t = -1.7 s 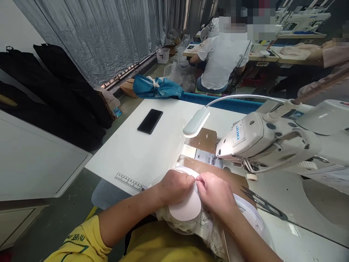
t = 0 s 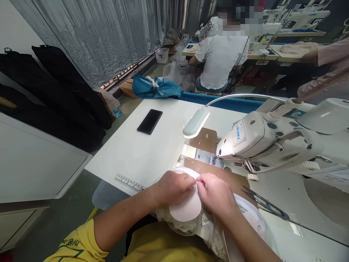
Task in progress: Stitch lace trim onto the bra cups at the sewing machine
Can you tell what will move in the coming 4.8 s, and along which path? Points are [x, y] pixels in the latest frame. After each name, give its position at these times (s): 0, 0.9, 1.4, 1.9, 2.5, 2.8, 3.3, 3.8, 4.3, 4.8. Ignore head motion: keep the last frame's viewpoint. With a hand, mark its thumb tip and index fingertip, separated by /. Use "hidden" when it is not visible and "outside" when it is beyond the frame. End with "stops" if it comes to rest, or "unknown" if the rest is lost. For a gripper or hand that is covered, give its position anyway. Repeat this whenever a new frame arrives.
left hand: [190, 188]/[188, 189] [188, 190]/[181, 191] [188, 192]/[185, 191] [192, 197]/[185, 197] [194, 203]/[191, 207] [192, 201]/[190, 205] [184, 183]/[185, 187] [191, 179]/[186, 186] stops

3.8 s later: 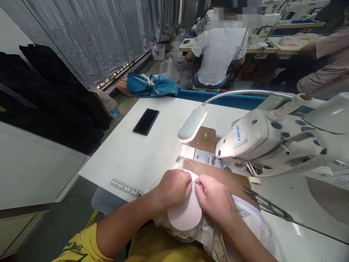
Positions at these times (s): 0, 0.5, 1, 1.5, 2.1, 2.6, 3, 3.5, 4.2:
dark metal thread snips: [268, 205] [268, 205] [268, 205] [268, 205] [268, 205] [268, 205] [268, 205] [239, 197] [204, 188]
right hand: [200, 183]/[200, 190] [200, 183]/[199, 189] [200, 182]/[199, 188] [204, 186]/[206, 195] [195, 178]/[196, 185] [199, 195]/[199, 204] [217, 209]/[208, 201] unknown

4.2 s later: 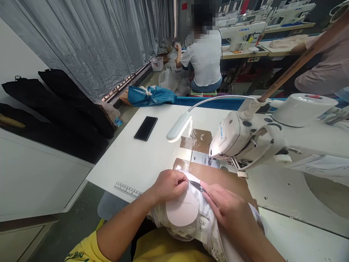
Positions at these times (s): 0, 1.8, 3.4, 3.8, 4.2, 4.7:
white lace bra with pink cups: [202, 217] [203, 223] [212, 214] [197, 201] stops
dark metal thread snips: [201, 187] [259, 198] stops
left hand: [186, 183]/[185, 189] [181, 174]/[182, 171] [186, 175]/[191, 179] [183, 174]/[192, 174] [182, 172]/[189, 176] [182, 171]/[187, 176]
right hand: [208, 194]/[200, 183] [196, 197]/[197, 206] [236, 197]/[237, 215] [196, 176]/[194, 184] [192, 179]/[188, 181] [190, 179]/[186, 180]

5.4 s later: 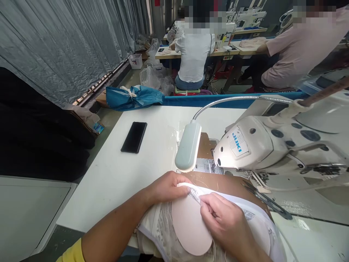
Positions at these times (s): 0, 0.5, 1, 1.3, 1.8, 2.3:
right hand: [206, 200]/[203, 209] [199, 196]/[194, 197] [199, 194]/[196, 201] [204, 195]/[202, 205] [209, 199]/[206, 209] [203, 195]/[202, 206]

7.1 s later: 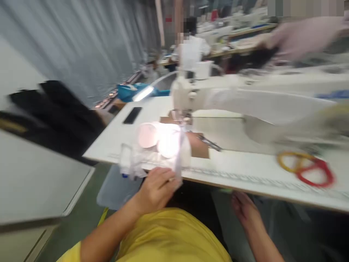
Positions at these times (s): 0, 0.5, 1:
white lace bra with pink cups: [156, 148] [165, 150] [164, 151]
left hand: [173, 187]/[180, 182] [163, 163]/[170, 156] [164, 161]/[169, 154]

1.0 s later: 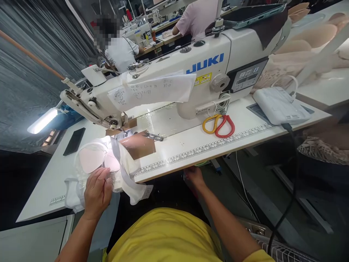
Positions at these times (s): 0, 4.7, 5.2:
white lace bra with pink cups: [105, 170] [62, 227] [58, 225]
left hand: [110, 180]/[111, 169] [21, 217]/[57, 192] [50, 225]/[66, 206]
right hand: [183, 167]/[183, 166] [101, 229]/[99, 214] [55, 213]/[67, 214]

